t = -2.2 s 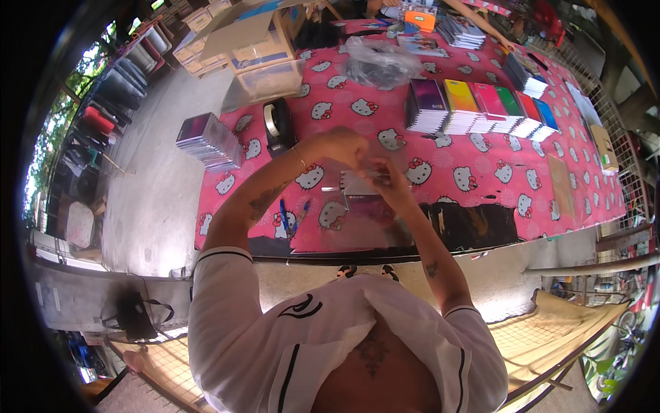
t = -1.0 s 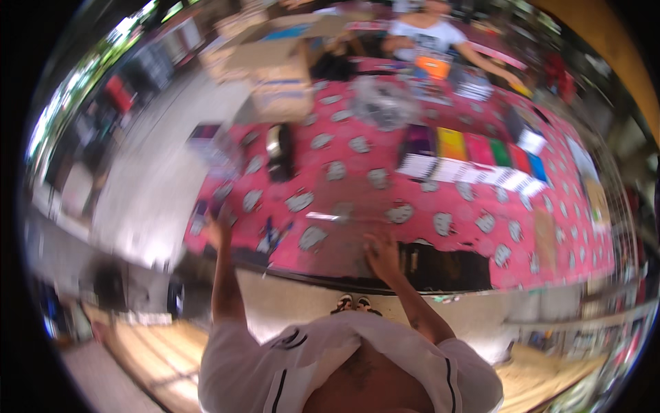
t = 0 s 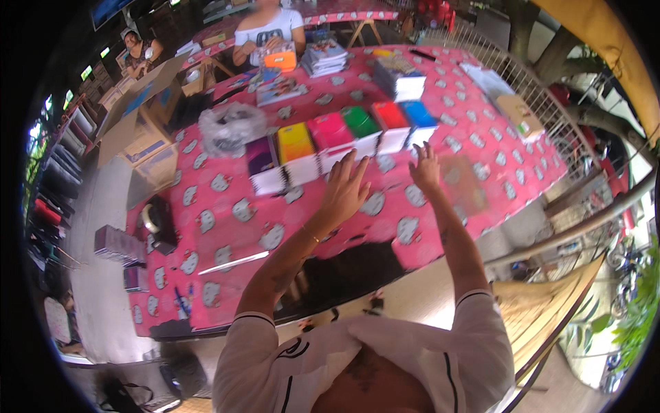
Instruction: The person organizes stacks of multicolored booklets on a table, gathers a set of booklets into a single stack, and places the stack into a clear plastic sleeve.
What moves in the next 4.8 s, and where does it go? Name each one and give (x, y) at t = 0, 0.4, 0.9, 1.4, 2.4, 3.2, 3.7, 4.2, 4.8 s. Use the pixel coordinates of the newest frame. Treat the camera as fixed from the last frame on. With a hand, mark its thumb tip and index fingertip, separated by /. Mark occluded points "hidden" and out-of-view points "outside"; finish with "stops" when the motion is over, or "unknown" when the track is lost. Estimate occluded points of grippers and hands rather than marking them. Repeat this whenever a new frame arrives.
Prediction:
blue booklet: (417, 114) (425, 109) (451, 184) (451, 184) (451, 184) (451, 184) (451, 184) (451, 184) hidden
red booklet: (389, 115) (393, 113) (398, 225) (395, 223) hidden hidden hidden hidden hidden
green booklet: (360, 121) (360, 121) (360, 121) (395, 167) (421, 192) stops
yellow booklet: (294, 141) (294, 141) (294, 141) (315, 133) (406, 236) stops
pink booklet: (329, 131) (329, 131) (329, 131) (329, 131) (289, 115) (388, 226) (388, 225) (388, 225) hidden
red booklet: hidden hidden (393, 115) (393, 115) (393, 115) (393, 115) (396, 115) (388, 135) (389, 229)
blue booklet: hidden hidden (422, 111) (422, 111) (422, 111) (422, 111) (422, 111) (430, 112) (401, 222)
left hand: (368, 183)/(366, 157) (389, 134)/(393, 122) (386, 199)/(380, 198) (320, 169)/(317, 159) (279, 125)/(273, 121) (388, 214)/(379, 197) (379, 135)/(376, 111) (374, 142)/(367, 131) (378, 213)/(363, 201)
right hand: (410, 165)/(415, 145) (431, 131)/(429, 126) (392, 171)/(387, 159) (397, 197)/(390, 190) (329, 156)/(321, 141) (396, 190)/(383, 183) (412, 124)/(411, 119) (414, 129)/(414, 117) (416, 203)/(411, 194)

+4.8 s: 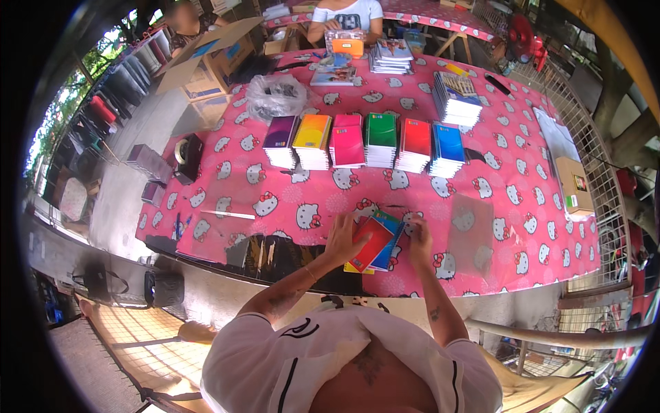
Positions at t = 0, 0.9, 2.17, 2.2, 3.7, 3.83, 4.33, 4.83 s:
stack of multicolored booklets: hidden hidden (324, 261) (322, 255) (329, 264) (331, 262) (237, 258) (171, 225)
red booklet: (369, 244) (355, 243) hidden hidden hidden hidden hidden hidden
yellow booklet: (312, 131) (378, 233) hidden hidden hidden hidden hidden hidden
left hand: (363, 224)/(355, 207) (278, 152)/(280, 138) (329, 278)/(323, 245) (328, 275)/(322, 241) (340, 279)/(330, 240) (341, 275)/(334, 237) (243, 250)/(235, 235) (171, 217)/(178, 214)
right hand: (412, 231)/(410, 220) (382, 235)/(400, 223) (377, 252)/(364, 227) (364, 258)/(359, 229) (325, 264)/(340, 241) (328, 261)/(343, 239) (278, 236)/(279, 219) (244, 236)/(240, 216)

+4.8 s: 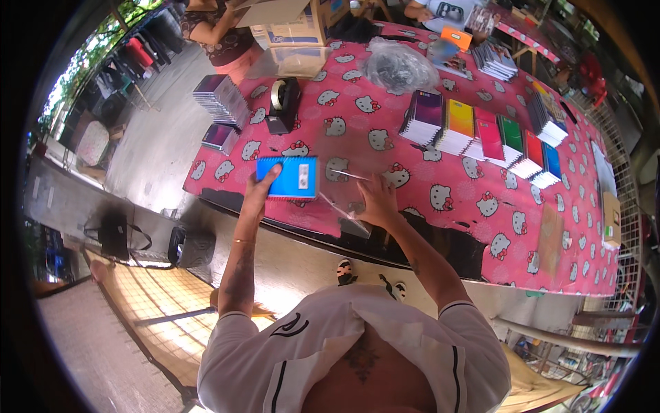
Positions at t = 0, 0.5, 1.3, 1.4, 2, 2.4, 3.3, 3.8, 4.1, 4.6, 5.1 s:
stack of multicolored booklets: (287, 178) (352, 174) (351, 182) (356, 182) (349, 180) (349, 180) (350, 178) (350, 178) (355, 179) (358, 179) (348, 182)
clear plastic sleeve: (348, 196) (349, 201) (349, 207) (349, 207) (345, 204) (344, 186) (351, 173) (353, 173) (358, 173) (356, 162) (348, 181)
left hand: (279, 168)/(278, 165) (353, 158)/(351, 162) (338, 162)/(329, 176) (337, 162)/(330, 178) (320, 210)/(320, 207) (324, 178)/(323, 174) (356, 150)/(356, 148) (354, 146)/(358, 142) (355, 145)/(363, 141) (349, 169)/(353, 167) (342, 183)/(349, 177)
right hand: (358, 206)/(359, 181) (357, 230)/(342, 221) (371, 194)/(372, 188) (375, 189)/(376, 184) (365, 227)/(367, 220) (370, 195)/(377, 184) (331, 206)/(336, 185) (332, 207)/(335, 185) (334, 208)/(336, 185) (332, 207)/(336, 184) (365, 190)/(373, 173)

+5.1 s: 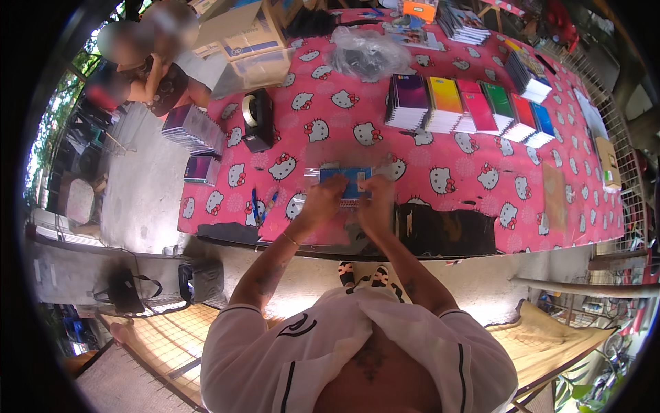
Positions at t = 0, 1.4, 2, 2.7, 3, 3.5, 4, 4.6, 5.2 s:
stack of multicolored booklets: (345, 186) (348, 183) (346, 184) (356, 174) (353, 179) stops
clear plastic sleeve: (345, 186) (346, 182) (346, 183) (356, 174) (349, 178) (348, 178) (347, 181) (346, 176) (349, 173)
left hand: (339, 189)/(346, 181) (247, 148)/(244, 149) (343, 189)/(326, 189) (323, 171)/(325, 157) (258, 129)/(255, 128) (254, 145)/(251, 143) (324, 172)/(330, 163) (293, 152)/(293, 140) (341, 178)/(350, 164)
right hand: (364, 190)/(369, 172) (358, 206)/(355, 189) (351, 208)/(354, 186) (385, 149)/(381, 141) (358, 186)/(355, 172) (337, 191)/(337, 175) (351, 181)/(353, 155) (364, 199)/(352, 175) (360, 196)/(352, 178)

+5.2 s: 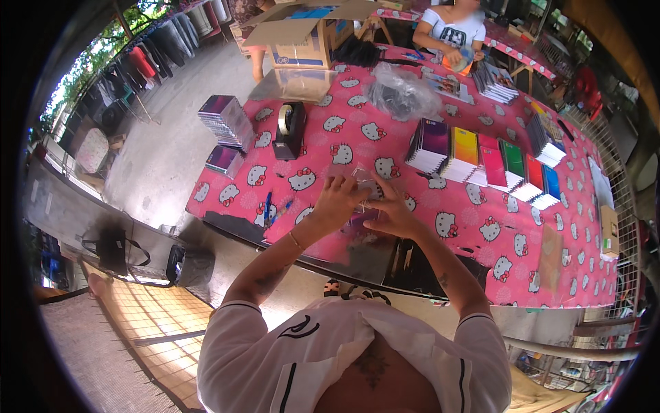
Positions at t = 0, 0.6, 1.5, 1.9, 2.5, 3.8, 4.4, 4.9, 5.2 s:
clear plastic sleeve: (363, 198) (364, 194) (365, 204) (365, 212) (364, 202) (357, 203) (367, 208) (369, 204) (366, 208)
left hand: (354, 201)/(366, 191) (371, 210)/(381, 199) (359, 192)/(360, 181) (361, 210)/(362, 199) (365, 188)/(362, 173) (365, 186)/(370, 184) (378, 215)/(377, 176) (350, 205)/(350, 183) (297, 148)/(293, 141)
right hand: (368, 222)/(365, 205) (373, 191)/(368, 174) (369, 192)/(365, 178) (371, 209)/(368, 198) (375, 194)/(380, 176) (375, 194)/(382, 179) (367, 226)/(354, 225) (369, 217)/(378, 189) (368, 201)/(376, 190)

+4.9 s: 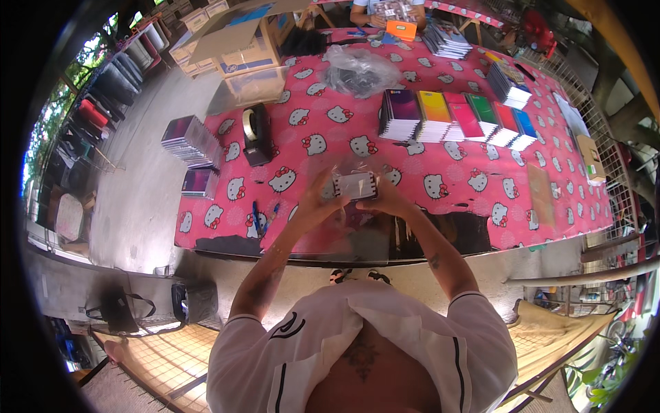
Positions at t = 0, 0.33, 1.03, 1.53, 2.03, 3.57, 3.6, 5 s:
stack of multicolored booklets: (356, 191) (357, 195) (356, 196) (354, 196) (352, 196) (352, 211) (352, 211) (362, 202)
clear plastic sleeve: (356, 186) (356, 191) (356, 192) (354, 192) (353, 192) (352, 208) (352, 208) (362, 199)
left hand: (338, 192)/(332, 171) (269, 151)/(263, 145) (253, 153)/(254, 153) (294, 177)/(299, 170) (328, 179)/(333, 174) (341, 224)/(341, 187) (341, 222)/(342, 188) (277, 150)/(267, 142)
right hand: (360, 199)/(360, 169) (356, 183)/(360, 170) (342, 198)/(344, 189) (338, 199)/(340, 188) (366, 198)/(374, 174) (357, 224)/(349, 194) (358, 221)/(350, 194) (359, 191)/(360, 175)

